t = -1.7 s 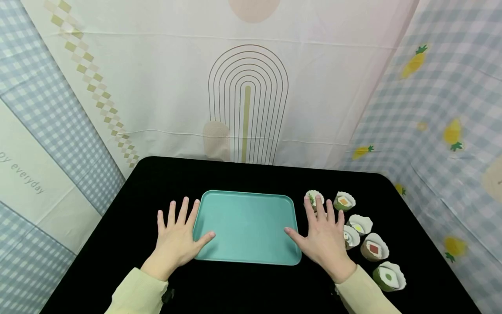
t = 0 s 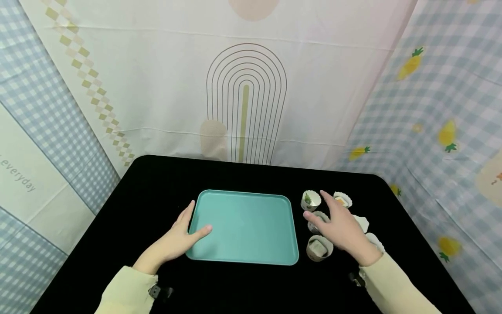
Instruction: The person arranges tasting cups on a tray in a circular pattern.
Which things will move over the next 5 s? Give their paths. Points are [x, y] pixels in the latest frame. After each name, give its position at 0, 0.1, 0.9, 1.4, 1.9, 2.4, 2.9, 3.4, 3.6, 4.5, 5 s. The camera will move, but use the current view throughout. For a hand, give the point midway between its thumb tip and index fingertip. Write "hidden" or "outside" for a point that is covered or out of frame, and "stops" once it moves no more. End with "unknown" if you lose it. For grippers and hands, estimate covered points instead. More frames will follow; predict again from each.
gray paper cup with white cube: [316, 222] [316, 222] [316, 222] [316, 222] [316, 222] [319, 222] [318, 222] [318, 222] [318, 223] [297, 206] [266, 211]
left hand: [202, 212] [199, 210] [198, 215] [198, 216] stops
right hand: [316, 201] [319, 196] [323, 191] [322, 198] [318, 214] [316, 219] [315, 222] [317, 222] [316, 222] [294, 206] [264, 211]

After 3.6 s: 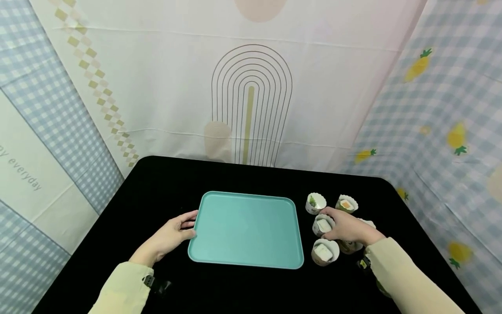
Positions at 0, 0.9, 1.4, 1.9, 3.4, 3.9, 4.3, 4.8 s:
gray paper cup with white cube: [323, 226] [303, 208] [270, 213] [265, 215] [251, 200] stops
right hand: [321, 225] [299, 208] [269, 213] [265, 214] [256, 200] [277, 204] [313, 222] [323, 232]

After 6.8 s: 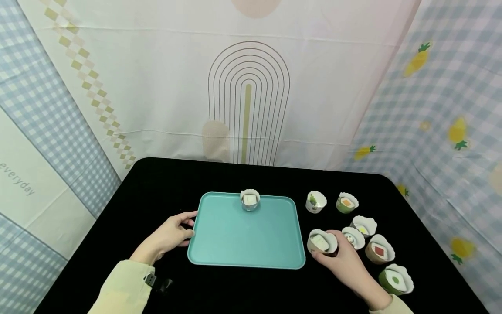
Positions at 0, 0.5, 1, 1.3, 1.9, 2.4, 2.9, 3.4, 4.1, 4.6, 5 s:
brown paper cup with white cube: [322, 243] [304, 234] [292, 224] [282, 219] [274, 219] [270, 212] [266, 209] stops
right hand: [319, 242] [301, 233] [291, 223] [281, 219] [275, 220] [273, 211] [270, 208] [271, 207] [298, 210] [324, 213] [345, 220]

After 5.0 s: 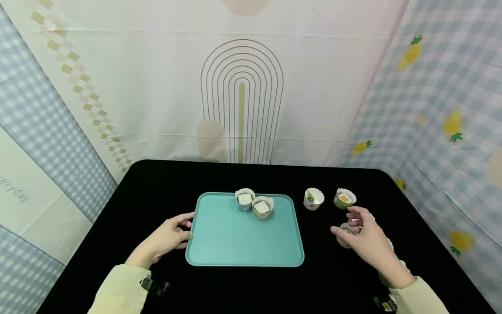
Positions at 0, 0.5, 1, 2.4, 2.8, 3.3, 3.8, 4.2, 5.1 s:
brown paper cup with swirl sample: [347, 235] [349, 235] [349, 235] [328, 235] [307, 222] [286, 224] [281, 224] [277, 223] [275, 223]
right hand: [343, 217] [348, 221] [347, 223] [324, 234] [305, 221] [282, 224] [280, 223] stops

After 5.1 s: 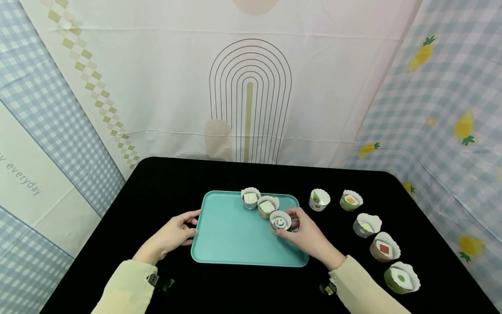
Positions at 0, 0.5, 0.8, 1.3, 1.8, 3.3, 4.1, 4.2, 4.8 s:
green paper cup with green-dot sample: [402, 278] [402, 278] [402, 278] [402, 278] hidden [402, 278] [363, 263] [351, 258] [299, 245]
right hand: [281, 222] [285, 220] [294, 222] [321, 231] [359, 235] [396, 274] [359, 261] [346, 256] [296, 244]

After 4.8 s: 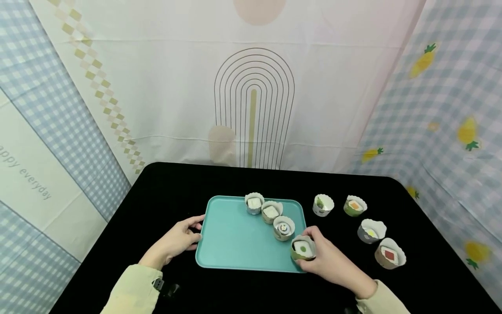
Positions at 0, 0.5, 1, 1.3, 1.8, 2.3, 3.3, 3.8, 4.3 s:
green paper cup with green-dot sample: [304, 249] [294, 255] [294, 254] [287, 251] [282, 249] [281, 249] stops
right hand: [301, 249] [293, 253] [298, 254] [293, 253] [287, 251] [286, 251] [287, 250] [288, 247] [308, 240]

